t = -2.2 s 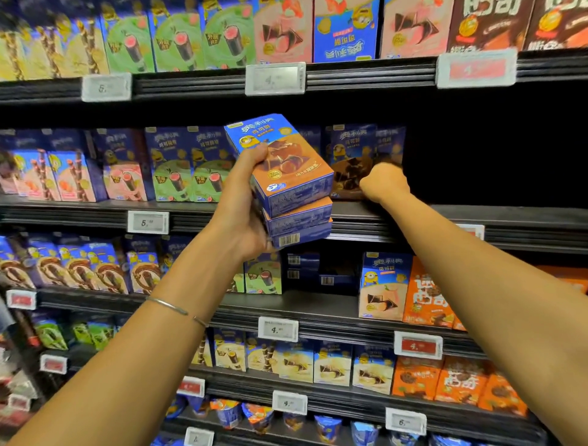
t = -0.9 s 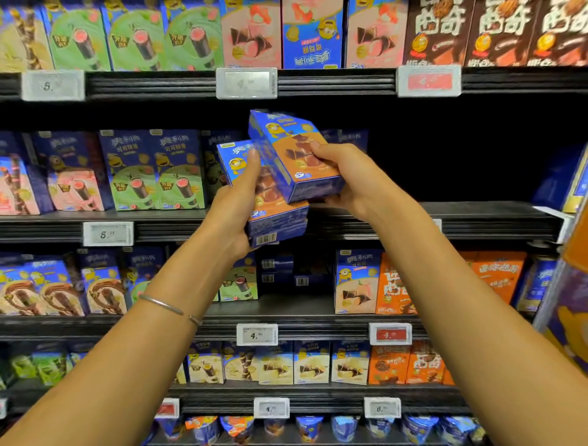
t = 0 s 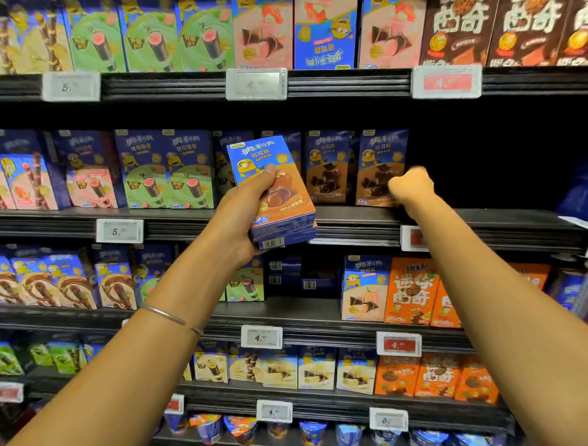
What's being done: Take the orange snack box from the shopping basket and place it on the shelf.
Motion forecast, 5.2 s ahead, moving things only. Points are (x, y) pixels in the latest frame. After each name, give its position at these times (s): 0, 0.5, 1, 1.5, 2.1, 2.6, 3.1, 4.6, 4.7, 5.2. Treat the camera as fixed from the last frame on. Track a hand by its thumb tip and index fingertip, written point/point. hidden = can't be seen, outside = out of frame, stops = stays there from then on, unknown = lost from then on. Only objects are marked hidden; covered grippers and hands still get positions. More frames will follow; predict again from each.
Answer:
orange and blue snack box: (381, 167) (370, 166) (367, 166) (364, 166) (355, 154) stops
orange and blue snack box: (271, 186) (277, 181) (270, 178) (268, 176) (275, 170) (321, 159) (283, 169) stops
orange and blue snack box: (287, 237) (290, 232) (285, 230) (283, 226) (287, 225) (236, 200) (219, 199) (332, 169) (331, 169) (322, 168)
left hand: (278, 171)/(280, 182) (283, 167)/(284, 178) (277, 165)/(279, 177) (274, 161)/(276, 173) (268, 146)/(286, 160) (223, 190)/(230, 194) (203, 190)/(207, 198) (291, 189)/(284, 117) (288, 191)/(281, 119) (278, 186)/(280, 126)
right hand: (393, 183)/(401, 180) (366, 182)/(378, 184) (346, 181)/(387, 166) (358, 174)/(381, 173) (280, 167)/(295, 167) (327, 162)/(338, 161) (293, 177)/(310, 177) (331, 179)/(354, 178) (329, 180)/(352, 178) (329, 182)/(341, 181)

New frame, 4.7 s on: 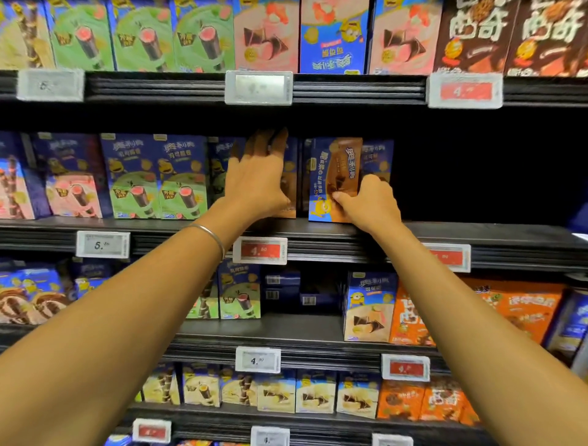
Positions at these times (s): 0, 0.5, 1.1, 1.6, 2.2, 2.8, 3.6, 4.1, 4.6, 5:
left hand: (289, 202)/(283, 125) (277, 196)/(281, 134) (253, 184)/(235, 160) outside outside outside outside outside outside outside
right hand: (332, 191)/(356, 189) (331, 193)/(345, 192) (353, 174)/(350, 176) outside outside outside outside outside outside outside

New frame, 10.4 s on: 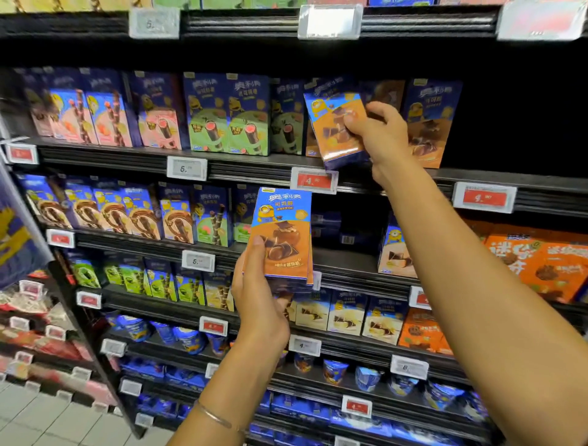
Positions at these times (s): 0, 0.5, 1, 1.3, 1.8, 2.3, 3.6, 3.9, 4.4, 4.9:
orange and blue snack box: (337, 122) (328, 116) (325, 113) (322, 115) (322, 92) (322, 92) (322, 92) (322, 92) (322, 92) (326, 109)
orange and blue snack box: (282, 234) (273, 202) (278, 165) (282, 168) (285, 158) (347, 141) (365, 122) stops
orange and blue snack box: (289, 286) (278, 263) (285, 222) (288, 223) (291, 213) (298, 164) (300, 155) (301, 156) (351, 140) (423, 126)
left hand: (261, 240)/(268, 238) (249, 213)/(257, 209) (252, 175)/(262, 174) (258, 175)/(266, 177) (263, 166)/(267, 165) (289, 176)/(277, 168) (292, 173)/(276, 154) (292, 172)/(277, 156) (341, 157)/(324, 141) (349, 145)/(294, 106)
right hand: (347, 120)/(364, 106) (339, 121)/(358, 110) (335, 128)/(349, 116) (325, 130)/(347, 122) (349, 115)/(349, 124) (360, 129)/(356, 140) (366, 132)/(396, 107) (360, 141)/(388, 120) (364, 145)/(378, 129) (437, 131)/(458, 113)

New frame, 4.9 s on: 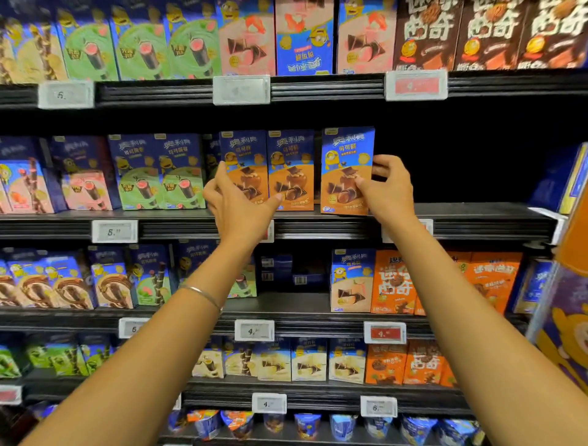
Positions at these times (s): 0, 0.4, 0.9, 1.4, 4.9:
left hand: (280, 194)/(223, 162) (287, 192)/(213, 156) (283, 190)/(223, 164) (281, 187)/(217, 161) outside
right hand: (359, 175)/(374, 158) (346, 181)/(369, 164) (345, 182)/(359, 170) (345, 180)/(360, 171) outside

